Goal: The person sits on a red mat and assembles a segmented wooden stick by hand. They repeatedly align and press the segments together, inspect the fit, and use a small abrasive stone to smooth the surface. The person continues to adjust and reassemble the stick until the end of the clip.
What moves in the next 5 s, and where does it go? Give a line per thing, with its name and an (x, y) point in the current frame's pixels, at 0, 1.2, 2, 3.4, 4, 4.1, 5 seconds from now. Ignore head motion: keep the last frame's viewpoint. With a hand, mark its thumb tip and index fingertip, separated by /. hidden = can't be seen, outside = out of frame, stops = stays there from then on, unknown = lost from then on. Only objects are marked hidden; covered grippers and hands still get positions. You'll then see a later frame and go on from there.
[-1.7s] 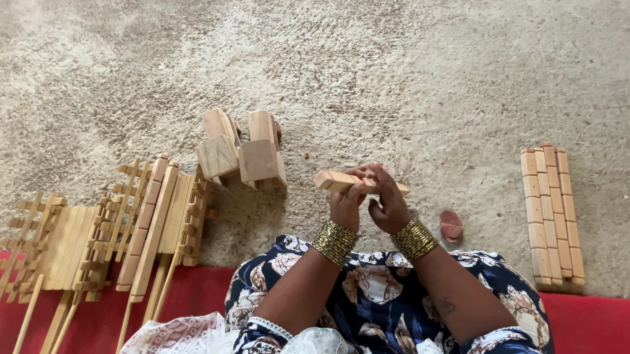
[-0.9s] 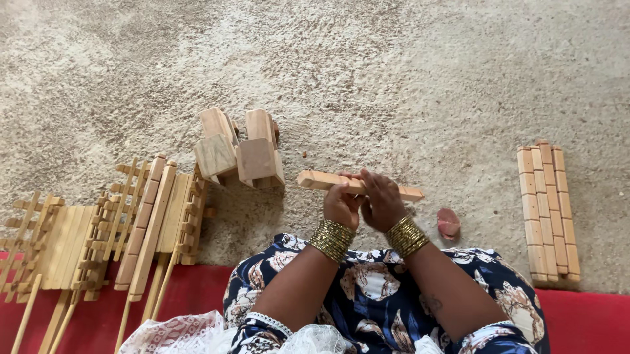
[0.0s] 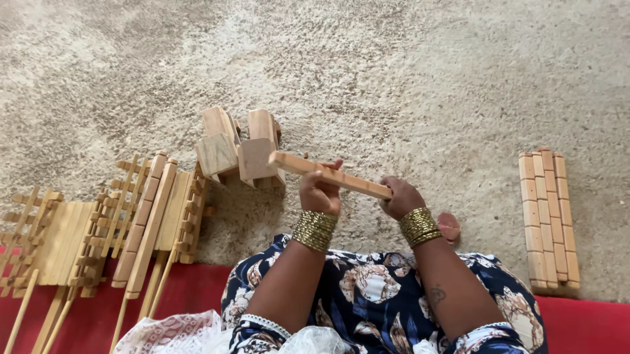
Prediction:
segmented wooden stick: (335, 177) (369, 182) (384, 186) (374, 179) (366, 200) (372, 205) (370, 205)
left hand: (320, 171)/(324, 165) (368, 185)/(381, 187) (377, 189)/(389, 197) (332, 163)/(386, 194) (335, 179)/(337, 185) (344, 188)/(347, 188) (354, 184)/(356, 190)
right hand: (381, 195)/(381, 186) (359, 199)/(354, 174) (370, 192)/(371, 167) (425, 167)/(415, 178) (373, 192)/(366, 203) (372, 196)/(363, 201) (370, 200)/(360, 198)

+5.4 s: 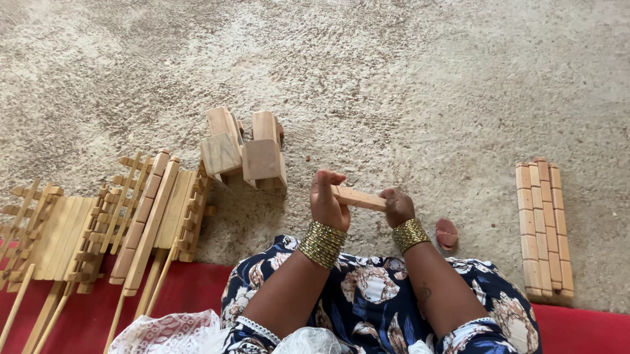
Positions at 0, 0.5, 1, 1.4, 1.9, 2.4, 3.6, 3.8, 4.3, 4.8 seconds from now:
segmented wooden stick: (364, 201) (366, 206) (363, 201) (362, 201) (346, 192) (348, 184) (365, 207) (354, 196) (319, 157) (344, 175)
left hand: (342, 180)/(340, 171) (340, 193)/(348, 190) (331, 181)/(342, 181) (334, 180)/(339, 181) (279, 168)/(307, 174) (273, 168)/(301, 163) (314, 189)/(347, 195) (287, 182)/(327, 186) (343, 171)/(353, 171) (337, 170)/(349, 174)
right hand: (386, 184)/(376, 197) (371, 197)/(360, 200) (381, 182)/(368, 197) (375, 189)/(366, 201) (391, 179)/(382, 195) (413, 174)/(404, 190) (370, 194)/(353, 192) (392, 177)/(377, 191) (376, 182)/(368, 196) (390, 205)/(396, 171)

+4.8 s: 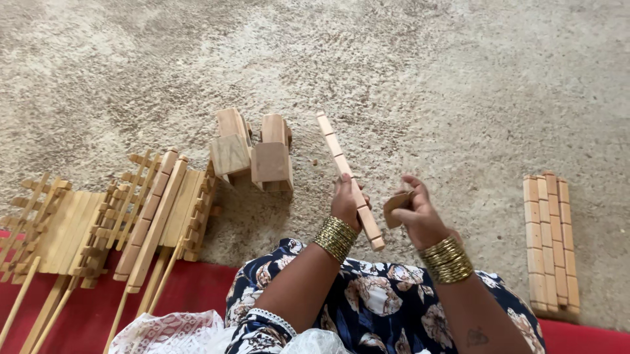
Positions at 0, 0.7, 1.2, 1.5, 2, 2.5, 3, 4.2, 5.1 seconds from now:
segmented wooden stick: (349, 180) (366, 185) (368, 184) (370, 188) (366, 183) (367, 183) (362, 182) (395, 216) (387, 221)
small reddish-brown sandpaper piece: (397, 207) (382, 232) (385, 227) (393, 221) (393, 223) (390, 225) (390, 223) (406, 187) (392, 227)
left hand: (343, 175)/(355, 179) (362, 180)/(372, 185) (367, 184)/(374, 188) (368, 184)/(376, 193) (357, 181)/(371, 187) (358, 184)/(372, 193) (356, 179)/(367, 190) (387, 208)/(396, 227) (385, 206)/(396, 218)
right hand: (395, 212)/(403, 178) (379, 232)/(374, 228) (382, 225)/(378, 222) (385, 217)/(382, 213) (382, 222)/(381, 216) (382, 225)/(381, 217) (381, 223)/(380, 215) (406, 185)/(409, 172) (403, 191)/(410, 177)

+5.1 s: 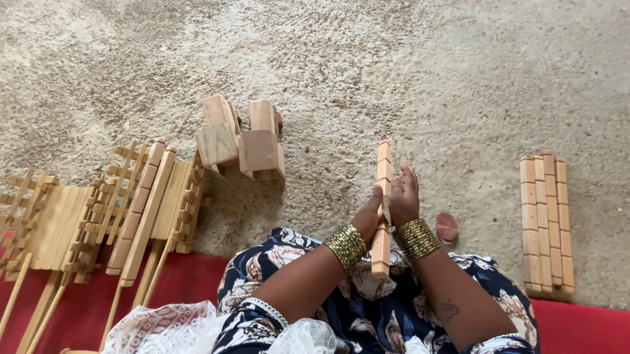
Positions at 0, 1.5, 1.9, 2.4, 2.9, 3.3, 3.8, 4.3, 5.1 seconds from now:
segmented wooden stick: (383, 206) (407, 219) (441, 195) (377, 154) (332, 135) (307, 145) (330, 136) (413, 187) (408, 181)
small reddish-brown sandpaper piece: (388, 212) (424, 167) hidden hidden hidden (352, 204) (365, 203) (430, 166) (417, 171)
left hand: (380, 192)/(392, 203) (416, 223)/(413, 208) (398, 202)/(405, 214) (358, 178)/(376, 190) (345, 159)/(353, 162) (305, 150)/(320, 150) (329, 148)/(340, 151) (397, 206)/(402, 197) (403, 207)/(406, 211)
right hand: (398, 176)/(406, 161) (422, 173)/(419, 162) (475, 162)/(477, 154) (369, 197)/(363, 188) (356, 209)/(348, 197) (349, 226)/(341, 220) (367, 216)/(357, 186) (428, 168)/(442, 148) (411, 172)/(424, 160)

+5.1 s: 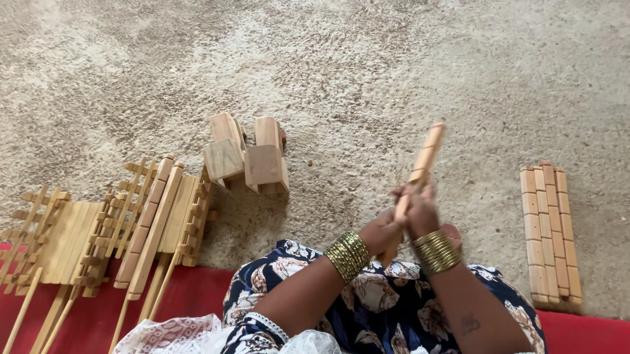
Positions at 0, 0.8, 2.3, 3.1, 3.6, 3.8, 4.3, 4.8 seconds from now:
segmented wooden stick: (411, 193) (412, 167) (424, 218) (392, 188) (452, 218) (435, 210) (411, 195) (430, 192)
small reddish-brown sandpaper piece: (419, 183) (407, 190) hidden (390, 198) (491, 184) hidden hidden hidden
left hand: (406, 219)/(409, 223) (391, 206)/(401, 217) (419, 248)/(415, 217) (381, 210)/(388, 217) (413, 274)/(420, 247) (404, 262)/(412, 236) (415, 259)/(411, 246) (405, 234)/(407, 225)
right hand: (413, 184)/(426, 172) (397, 194)/(410, 174) (446, 178)/(434, 178) (388, 199)/(378, 202) (499, 177)/(485, 178) (461, 176)/(454, 178) (404, 191)/(409, 177) (438, 175)/(430, 175)

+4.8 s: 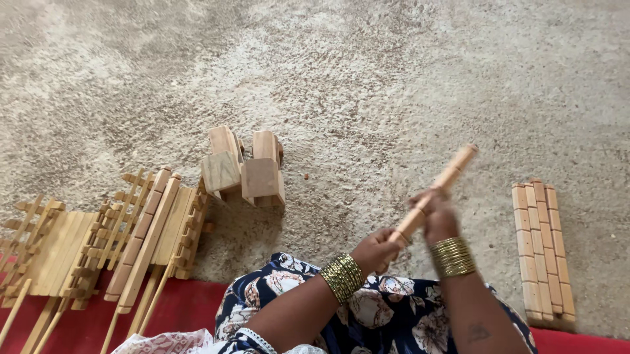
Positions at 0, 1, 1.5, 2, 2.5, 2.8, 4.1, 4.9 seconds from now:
segmented wooden stick: (424, 206) (372, 149) (369, 148) (366, 148) (387, 163) (379, 164) (350, 154) (346, 157)
small reddish-brown sandpaper piece: hidden (415, 202) (415, 201) (418, 203) (394, 205) (381, 212) (367, 226) (364, 227)
left hand: (400, 249)/(402, 239) (354, 191)/(370, 195) (352, 190)/(370, 188) (352, 189)/(369, 189) (368, 200)/(384, 206) (363, 197)/(377, 206) (348, 189)/(359, 189) (346, 190)/(352, 179)
right hand: (432, 190)/(424, 190) (435, 202)/(405, 182) (421, 210)/(405, 180) (418, 209)/(423, 183) (395, 208)/(392, 201) (387, 213)/(380, 204) (371, 230)/(362, 220) (369, 230)/(360, 222)

